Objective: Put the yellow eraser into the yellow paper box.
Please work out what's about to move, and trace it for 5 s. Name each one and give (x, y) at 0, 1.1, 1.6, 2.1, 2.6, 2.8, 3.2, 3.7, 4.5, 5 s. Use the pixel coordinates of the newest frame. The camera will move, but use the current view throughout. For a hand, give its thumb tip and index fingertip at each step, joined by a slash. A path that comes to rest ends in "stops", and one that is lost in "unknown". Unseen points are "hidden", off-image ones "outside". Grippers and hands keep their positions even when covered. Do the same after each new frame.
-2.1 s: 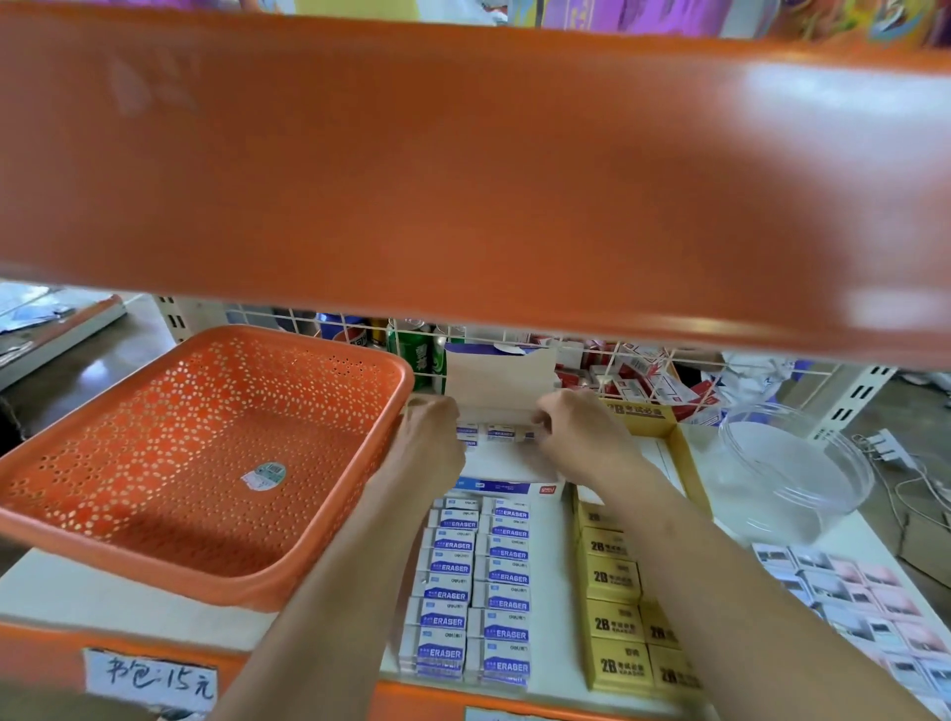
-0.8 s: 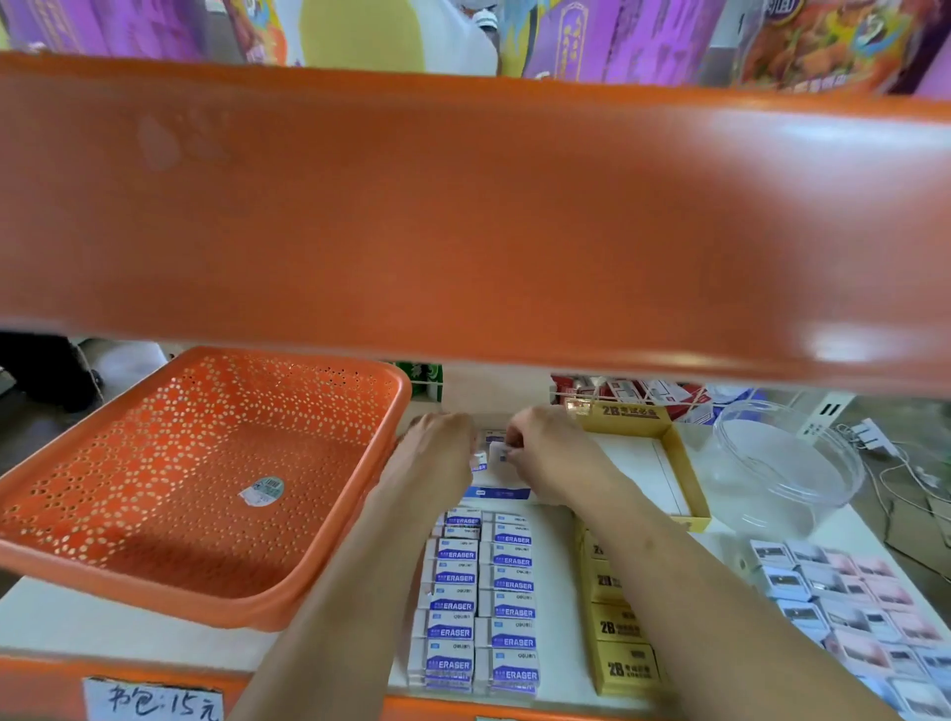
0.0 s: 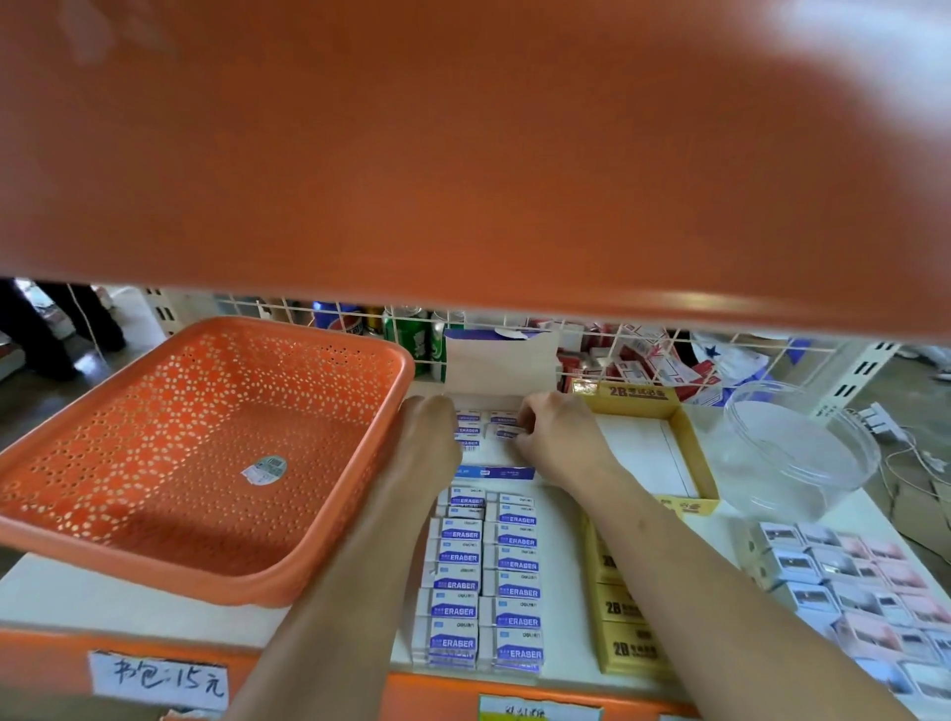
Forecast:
white eraser with blue sleeve: hidden hidden (469, 516) (480, 446) (467, 455) (468, 455) (470, 454) (462, 452) stops
white eraser with blue sleeve: hidden (516, 508) (513, 515) (510, 440) (500, 448) stops
white eraser with blue sleeve: hidden hidden hidden hidden hidden hidden hidden hidden (465, 540) (484, 455)
white eraser with blue sleeve: hidden hidden hidden hidden hidden hidden hidden hidden (506, 532) (507, 449)
left hand: (458, 441)/(450, 429) (469, 455)/(468, 448) (484, 509)/(477, 511) (482, 437)/(481, 436) (447, 438)/(449, 420) (480, 456)/(447, 440) (447, 447)/(451, 427) (447, 436)/(453, 428) (482, 536)/(475, 532) (486, 451)/(486, 450)
right hand: (528, 429)/(522, 424) (509, 449)/(511, 455) (500, 503)/(497, 501) (506, 431)/(512, 432) (501, 442)/(504, 439) (510, 452)/(509, 436) (525, 444)/(519, 438) (533, 429)/(517, 425) (494, 537)/(501, 528) (506, 453)/(517, 454)

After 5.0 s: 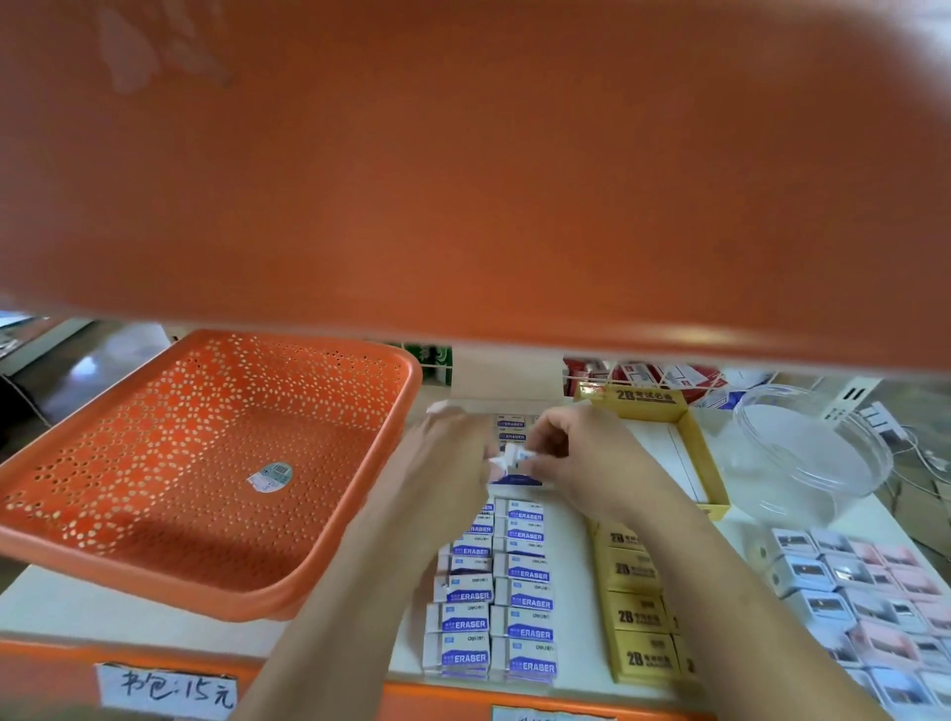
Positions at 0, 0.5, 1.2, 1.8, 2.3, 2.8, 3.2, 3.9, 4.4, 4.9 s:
white eraser with blue sleeve: (495, 462) (479, 463) (474, 464) (472, 468) (470, 466) (470, 466) (470, 466) hidden hidden hidden
white eraser with blue sleeve: hidden hidden hidden hidden hidden (472, 564) (476, 577) (483, 470) (487, 456) (480, 463)
white eraser with blue sleeve: hidden hidden hidden hidden hidden (520, 562) (515, 565) (512, 456) (508, 467) (511, 467)
left hand: (495, 457)/(495, 456) (464, 450)/(468, 450) (449, 454)/(458, 447) (444, 474)/(446, 427) (452, 449)/(430, 420) (503, 562)/(495, 552) (504, 581)/(492, 562) (473, 456)/(483, 454) (466, 438)/(484, 443) (469, 453)/(481, 453)
right hand: (515, 459)/(527, 460) (517, 453)/(514, 458) (507, 457)/(521, 448) (478, 471)/(516, 451) (490, 465)/(518, 447) (500, 564)/(514, 552) (499, 555)/(495, 548) (520, 454)/(510, 445) (524, 460)/(505, 467) (513, 463)/(513, 447)

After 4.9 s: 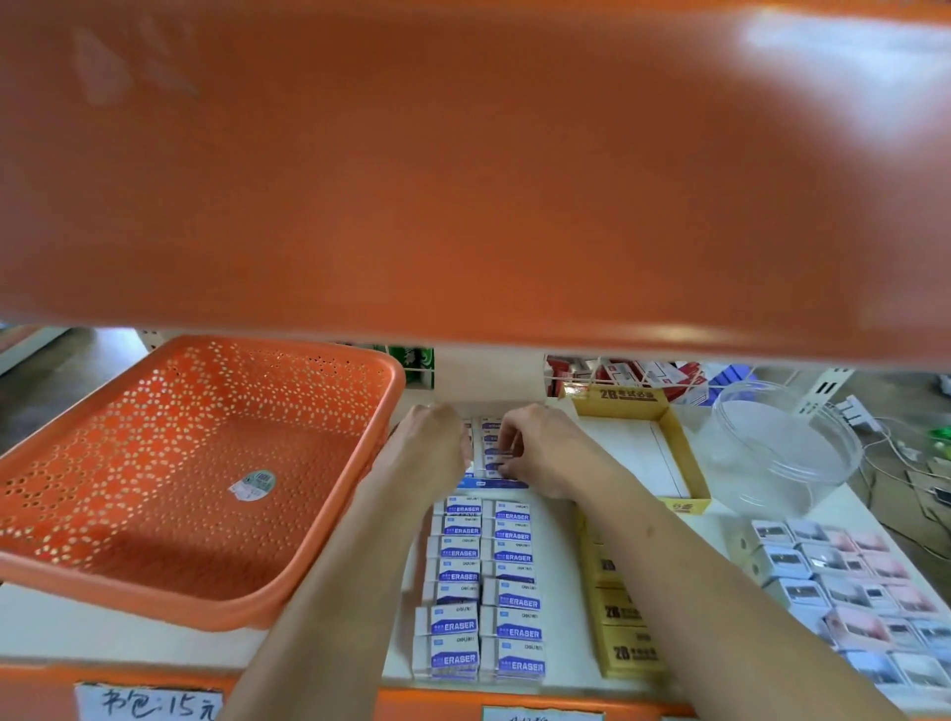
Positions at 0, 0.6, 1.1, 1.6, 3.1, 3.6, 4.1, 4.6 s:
white eraser with blue sleeve: hidden hidden (464, 514) (468, 502) (521, 447) (509, 453) hidden hidden
white eraser with blue sleeve: hidden (511, 512) (511, 512) (528, 434) (535, 431) (537, 437) (536, 440) hidden
white eraser with blue sleeve: hidden hidden hidden hidden hidden hidden (467, 526) (499, 445)
white eraser with blue sleeve: hidden hidden hidden hidden hidden hidden (510, 528) (532, 456)
left hand: (455, 455)/(467, 456) (454, 503)/(471, 511) (450, 501)/(457, 488) (461, 500)/(461, 486) (510, 440)/(516, 440) (491, 448)/(503, 452) (483, 524)/(473, 511) (495, 443)/(494, 440)
right hand: (499, 464)/(499, 448) (505, 506)/(511, 506) (505, 506)/(502, 493) (533, 429)/(538, 436) (549, 463)/(542, 441) (534, 450)/(543, 432) (507, 539)/(508, 517) (531, 453)/(540, 450)

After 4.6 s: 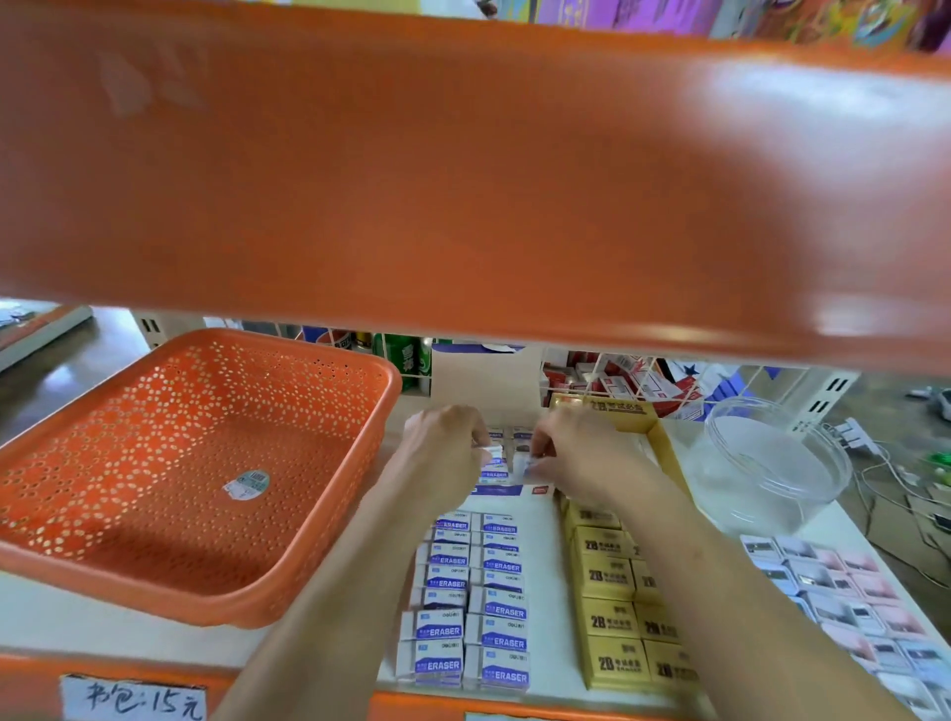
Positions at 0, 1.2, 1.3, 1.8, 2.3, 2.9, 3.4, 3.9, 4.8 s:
white eraser with blue sleeve: (492, 452) (525, 471) (527, 472) (526, 474) hidden hidden hidden hidden hidden
white eraser with blue sleeve: hidden hidden hidden hidden hidden hidden (450, 612) (462, 547) (458, 428)
white eraser with blue sleeve: hidden hidden hidden hidden hidden hidden (496, 601) (478, 543) (490, 426)
left hand: (488, 450)/(487, 447) (523, 474)/(529, 477) (528, 474)/(532, 473) (515, 458)/(514, 469) (470, 442)/(487, 456) (471, 540)/(468, 558) (466, 605)/(450, 590) (462, 550)/(453, 551) (431, 425)/(442, 418)
right hand: (523, 461)/(533, 458) (552, 458)/(526, 453) (545, 462)/(526, 456) (547, 469)/(532, 468) (527, 472)/(529, 466) (472, 566)/(493, 555) (480, 605)/(486, 593) (472, 548)/(485, 543) (504, 428)/(498, 422)

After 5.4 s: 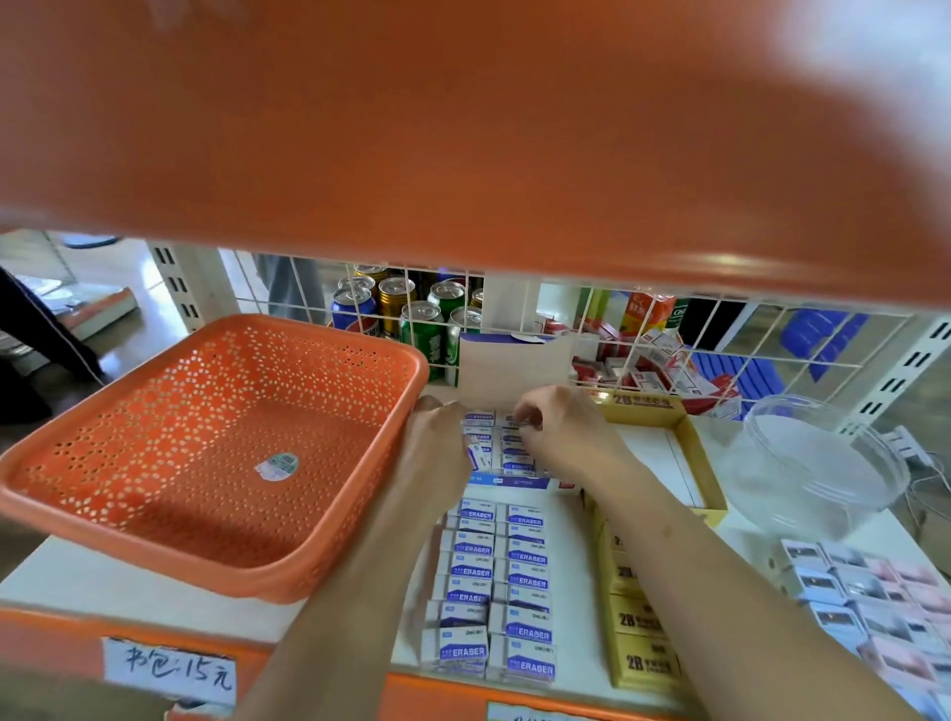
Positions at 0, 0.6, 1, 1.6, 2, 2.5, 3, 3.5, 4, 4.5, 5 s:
white eraser with blue sleeve: hidden hidden hidden hidden (461, 611) (486, 484) (480, 434) (478, 430) (475, 430) (475, 430) hidden
white eraser with blue sleeve: hidden hidden hidden hidden (512, 618) (518, 476) (514, 436) (515, 433) (515, 434) (515, 434) hidden
white eraser with blue sleeve: hidden hidden hidden hidden hidden hidden hidden hidden (477, 536) (483, 536) (487, 451)
white eraser with blue sleeve: hidden hidden hidden hidden hidden hidden hidden hidden (522, 537) (513, 541) (513, 452)
left hand: (458, 431)/(462, 402) (462, 433)/(454, 425) (455, 443)/(448, 421) (502, 579)/(477, 578) (484, 614)/(478, 591) (497, 473)/(487, 466) (475, 432)/(472, 411) (464, 446)/(463, 421) (492, 522)/(482, 505) (479, 522)/(481, 534) (483, 445)/(480, 456)
right hand: (527, 423)/(510, 419) (476, 445)/(483, 437) (491, 426)/(484, 417) (492, 526)/(508, 527) (506, 636)/(510, 609) (510, 474)/(521, 474) (523, 432)/(518, 420) (530, 430)/(524, 422) (513, 542)/(517, 533) (510, 540)/(514, 531) (514, 444)/(513, 443)

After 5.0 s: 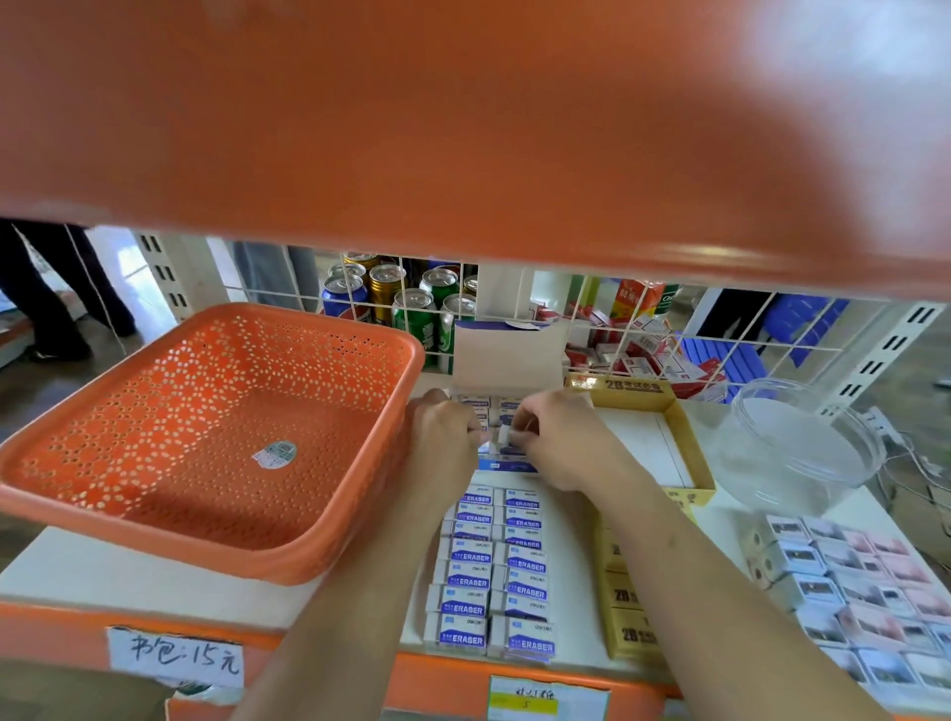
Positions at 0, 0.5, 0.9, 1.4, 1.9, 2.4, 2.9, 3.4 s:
white eraser with blue sleeve: hidden hidden hidden (475, 543) (468, 552) (490, 443) (478, 439) (472, 437)
white eraser with blue sleeve: hidden hidden hidden (518, 545) (520, 556) (514, 440) (511, 442) (506, 440)
left hand: (479, 431)/(477, 442) (463, 450)/(468, 420) (471, 431)/(455, 406) (487, 530)/(484, 538) (485, 550)/(479, 530) (482, 435)/(486, 432) (457, 441)/(475, 456) (460, 450)/(466, 432)
right hand: (510, 429)/(509, 429) (525, 426)/(509, 416) (523, 420)/(514, 418) (503, 534)/(515, 552) (520, 558)/(512, 542) (515, 437)/(516, 437) (516, 432)/(511, 427) (489, 446)/(504, 437)

